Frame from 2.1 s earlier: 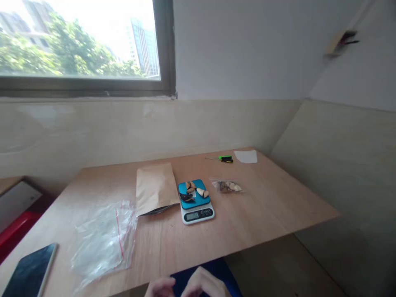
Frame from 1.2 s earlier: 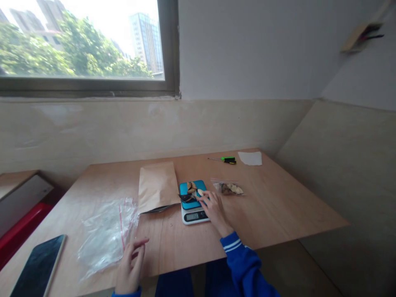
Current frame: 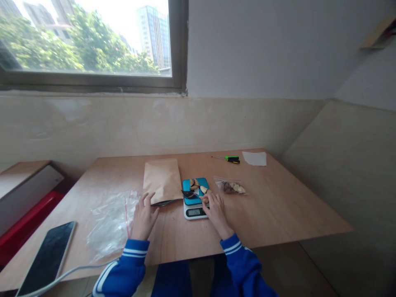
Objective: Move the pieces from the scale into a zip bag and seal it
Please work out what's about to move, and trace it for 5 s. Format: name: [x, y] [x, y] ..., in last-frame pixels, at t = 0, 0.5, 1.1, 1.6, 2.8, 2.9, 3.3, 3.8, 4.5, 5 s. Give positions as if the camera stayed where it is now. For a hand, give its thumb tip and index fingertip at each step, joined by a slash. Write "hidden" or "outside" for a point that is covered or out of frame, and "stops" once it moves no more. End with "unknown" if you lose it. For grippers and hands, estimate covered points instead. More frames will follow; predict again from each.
brown paper pouch: [163, 181] [155, 182] [153, 188] [152, 186] [156, 186] stops
clear zip bag: hidden hidden hidden hidden hidden hidden hidden [112, 227] [183, 224] [182, 240]
small pale dried slice: hidden [205, 199] [241, 220] [210, 199] [202, 198] stops
left hand: [155, 207]/[154, 194] [137, 197]/[145, 187] [131, 180]/[139, 172] [135, 173]/[141, 167] [142, 201]/[149, 193] [145, 201]/[151, 193] [133, 218]/[131, 214] [118, 211]/[118, 212] [181, 242]/[177, 220] [185, 253]/[182, 227]
right hand: [205, 200]/[203, 199] [209, 199]/[205, 200] [243, 223]/[243, 221] [212, 201]/[213, 202] [240, 239]/[234, 236] [240, 240]/[234, 236] [243, 242]/[237, 237] [200, 234]/[192, 233] [177, 225]/[186, 231] [185, 226]/[184, 234]

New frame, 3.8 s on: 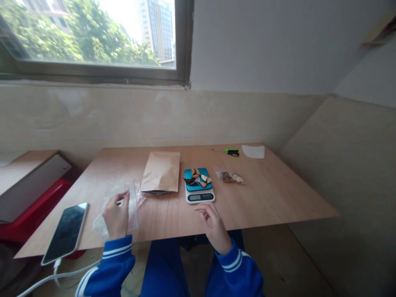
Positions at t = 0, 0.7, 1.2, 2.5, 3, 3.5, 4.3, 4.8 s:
clear zip bag: [123, 206] [187, 203] [186, 216] [189, 198] [188, 200] [187, 198] [181, 200] [180, 199]
pale and dark dried pieces: [206, 179] [206, 179] [206, 179] [207, 178] [202, 179] [188, 192] [183, 198] [181, 199]
dark dried pieces: [191, 181] [191, 181] [191, 181] [191, 181] [191, 181] [191, 182] [192, 182] [185, 189]
left hand: [127, 193]/[127, 194] [185, 218]/[181, 200] [188, 227]/[185, 206] [184, 194]/[181, 197] [181, 197]/[179, 199] [180, 197]/[178, 198] [169, 197]/[174, 194] [168, 197]/[173, 193]
right hand: [201, 212]/[194, 212] [181, 202]/[189, 209] [189, 205]/[187, 212] [206, 182]/[203, 180] [205, 182]/[205, 180] [195, 188]/[192, 188] [195, 184]/[192, 184] [188, 188]/[187, 186]

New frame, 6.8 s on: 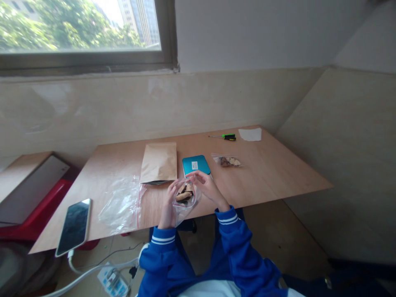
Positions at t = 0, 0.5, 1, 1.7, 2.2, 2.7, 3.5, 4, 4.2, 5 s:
clear zip bag: [185, 196] [196, 184] [189, 188] [193, 185] [189, 194] [187, 191] [186, 192] [185, 193] [187, 193] [184, 196]
left hand: [176, 186]/[180, 180] [182, 195]/[180, 190] [169, 186]/[168, 186] [169, 185]/[169, 186] [173, 185]/[173, 187] [181, 186]/[179, 183] [183, 187]/[182, 185] [178, 188]/[181, 182] [182, 189]/[184, 181] [179, 190]/[178, 187]
right hand: [191, 177]/[187, 177] [211, 164]/[206, 167] [212, 168]/[204, 169] [215, 171]/[210, 175] [197, 180]/[198, 165] [183, 181]/[184, 184] [185, 180]/[185, 185] [182, 184]/[182, 185] [185, 180]/[186, 186] [183, 186]/[183, 189]

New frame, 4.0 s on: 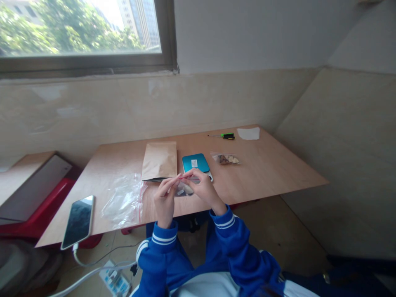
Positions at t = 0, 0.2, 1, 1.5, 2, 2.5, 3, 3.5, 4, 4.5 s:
clear zip bag: [184, 187] [187, 188] [184, 190] [182, 193] [182, 193] [181, 191] [180, 192] [179, 191] [178, 192] [185, 192]
left hand: [178, 182]/[181, 177] [182, 183]/[183, 176] [179, 184]/[177, 182] [180, 184]/[179, 184] [179, 184]/[180, 184] [174, 183]/[174, 184] [176, 184]/[176, 184] [174, 184]/[174, 184] [170, 183]/[169, 183] [164, 182]/[170, 187]
right hand: [181, 179]/[182, 180] [185, 175]/[185, 181] [183, 182]/[183, 185] [181, 185]/[181, 187] [185, 182]/[181, 188] [184, 181]/[181, 186] [185, 182]/[185, 186] [189, 183]/[187, 186] [192, 182]/[189, 184] [204, 180]/[199, 184]

